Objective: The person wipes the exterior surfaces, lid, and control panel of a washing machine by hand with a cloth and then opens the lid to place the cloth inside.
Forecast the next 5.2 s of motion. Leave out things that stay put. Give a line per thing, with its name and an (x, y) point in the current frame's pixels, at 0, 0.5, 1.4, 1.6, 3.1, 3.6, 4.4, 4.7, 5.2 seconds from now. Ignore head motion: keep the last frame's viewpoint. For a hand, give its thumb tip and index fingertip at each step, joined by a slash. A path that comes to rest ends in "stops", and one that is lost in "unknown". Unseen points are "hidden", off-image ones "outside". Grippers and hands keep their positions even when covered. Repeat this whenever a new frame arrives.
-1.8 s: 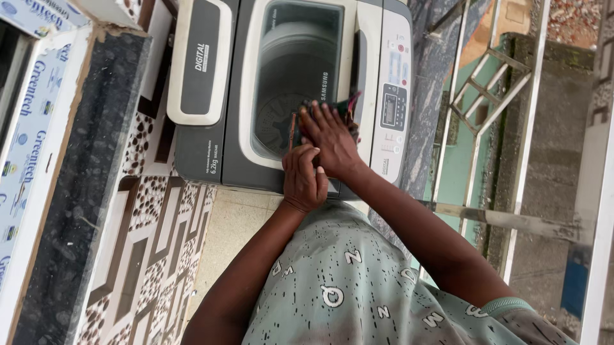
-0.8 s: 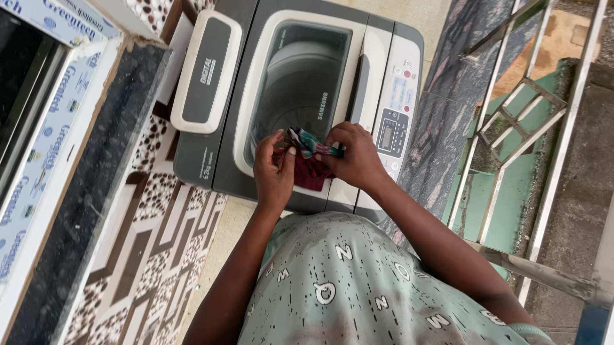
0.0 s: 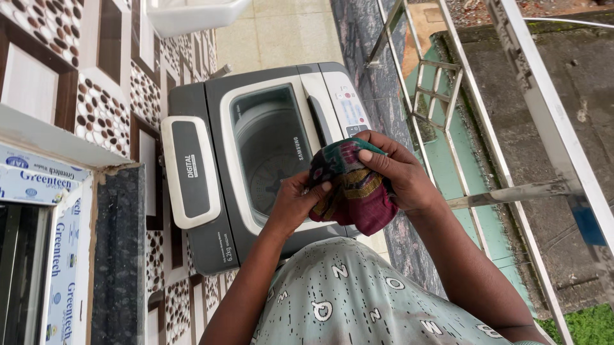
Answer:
multicolored patterned cloth: (351, 185) (321, 200) (278, 173) (275, 167) (283, 151) (272, 163) (270, 163) (274, 166) (267, 152)
left hand: (328, 185)/(328, 166) (285, 198)/(268, 165) (303, 188)/(282, 162) (299, 182)/(281, 156) (302, 167)/(299, 140) (288, 184)/(275, 153) (272, 191)/(267, 164) (276, 197)/(274, 169) (266, 183)/(255, 157)
right hand: (365, 152)/(352, 147) (356, 171)/(351, 152) (309, 212)/(308, 183) (306, 208)/(312, 178) (300, 208)/(317, 179) (301, 198)/(310, 174) (272, 178)/(278, 155) (281, 181)/(287, 156) (267, 170)/(273, 144)

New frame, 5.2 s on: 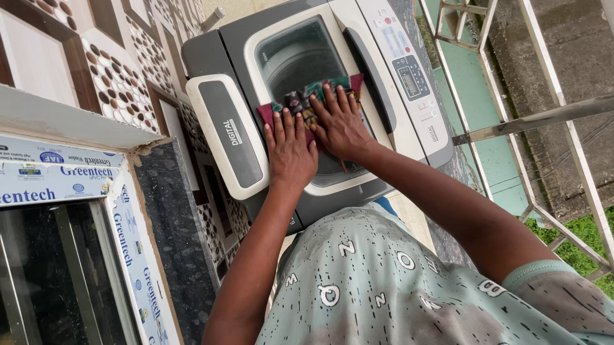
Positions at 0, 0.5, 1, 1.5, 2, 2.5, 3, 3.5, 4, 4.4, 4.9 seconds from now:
multicolored patterned cloth: (309, 105) (287, 64) (297, 125) (294, 132) (243, 158) (247, 149) (219, 93) (253, 160) (264, 176) (288, 184) (290, 184)
left hand: (313, 140)/(296, 113) (299, 101)/(271, 73) (316, 167)/(293, 143) (303, 174)/(289, 149) (253, 196)/(249, 183) (266, 194)/(242, 179) (228, 127)/(204, 114) (271, 201)/(254, 184) (274, 202)/(270, 193) (296, 213)/(296, 207) (304, 226)/(290, 215)
right hand: (313, 126)/(313, 95) (286, 78)/(286, 50) (311, 145)/(293, 125) (304, 152)/(287, 134) (260, 171)/(242, 146) (262, 182)/(248, 154) (220, 118)/(217, 87) (269, 193)/(258, 176) (280, 192)/(266, 176) (303, 204)/(287, 189) (307, 215)/(288, 197)

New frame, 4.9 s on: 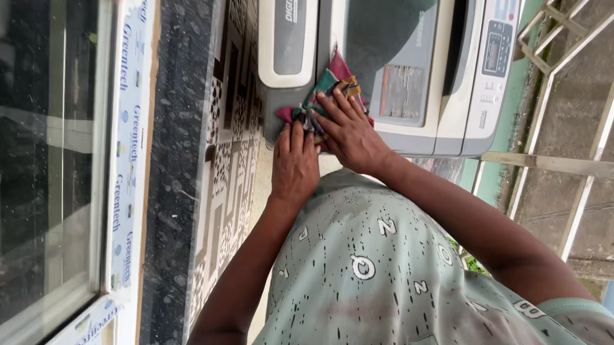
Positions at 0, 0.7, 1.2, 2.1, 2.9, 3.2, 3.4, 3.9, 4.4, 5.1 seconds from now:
multicolored patterned cloth: (324, 103) (331, 131) (378, 129) (390, 110) (376, 141) (418, 145) (430, 147) (451, 143) (487, 108) (485, 90)
left hand: (317, 153)/(308, 136) (328, 172)/(313, 149) (364, 174)/(357, 143) (374, 142)/(360, 110) (342, 164)/(353, 149) (382, 160)/(395, 145) (394, 166)/(408, 151) (422, 165)/(438, 140) (470, 134)/(449, 108) (463, 119)/(446, 99)
right hand: (325, 143)/(316, 116) (334, 170)/(325, 140) (377, 162)/(374, 134) (388, 139)/(391, 112) (397, 175)/(383, 154) (430, 165)/(426, 150) (447, 163)/(447, 146) (443, 163)/(448, 150) (487, 135)/(491, 102) (481, 129)/(476, 114)

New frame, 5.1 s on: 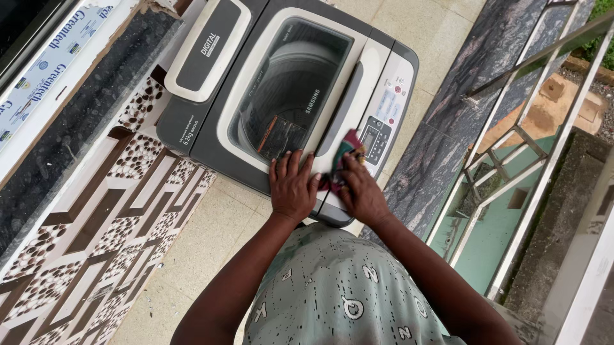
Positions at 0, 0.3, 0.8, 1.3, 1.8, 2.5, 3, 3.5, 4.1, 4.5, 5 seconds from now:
multicolored patterned cloth: (345, 159) (350, 136) (355, 116) (366, 107) (364, 87) (302, 13) outside (250, 55) (48, 37) outside (46, 15)
washing machine lid with glass window: (293, 94) (293, 94) (293, 94) (298, 97) (298, 69) outside outside outside outside outside outside
left hand: (315, 173)/(308, 152) (319, 169)/(309, 150) (337, 147)/(320, 143) (338, 147)/(324, 152) (320, 116)/(302, 132) (275, 104)/(232, 101) (190, 65)/(154, 46) (105, 28)/(75, 0) (107, 52)/outside (102, 70)/(40, 15) (97, 78)/(14, 25)
right hand: (334, 191)/(336, 178) (344, 163)/(345, 138) (355, 147)/(344, 123) (372, 117)/(371, 94) (361, 88)/(353, 90) (293, 25)/(296, 8) outside (269, 50)/(258, 54) (85, 71)/(60, 12) (123, 17)/outside (78, 25)/(65, 30)

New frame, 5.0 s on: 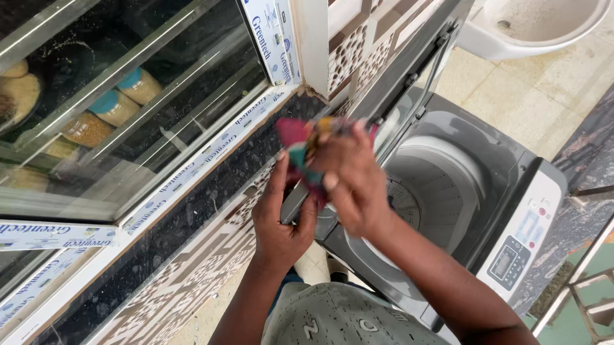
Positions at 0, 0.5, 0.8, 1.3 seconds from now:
multicolored patterned cloth: (312, 149) (300, 178) (313, 151) (332, 203)
washing machine lid with glass window: (389, 107) (362, 104) (366, 107) (367, 135)
left hand: (315, 190)/(281, 150) (320, 204)/(267, 153) (316, 213)/(280, 148) (303, 189)/(310, 159)
right hand: (336, 162)/(319, 160) (282, 221)/(289, 193) (326, 176)/(316, 163) (318, 227)/(320, 208)

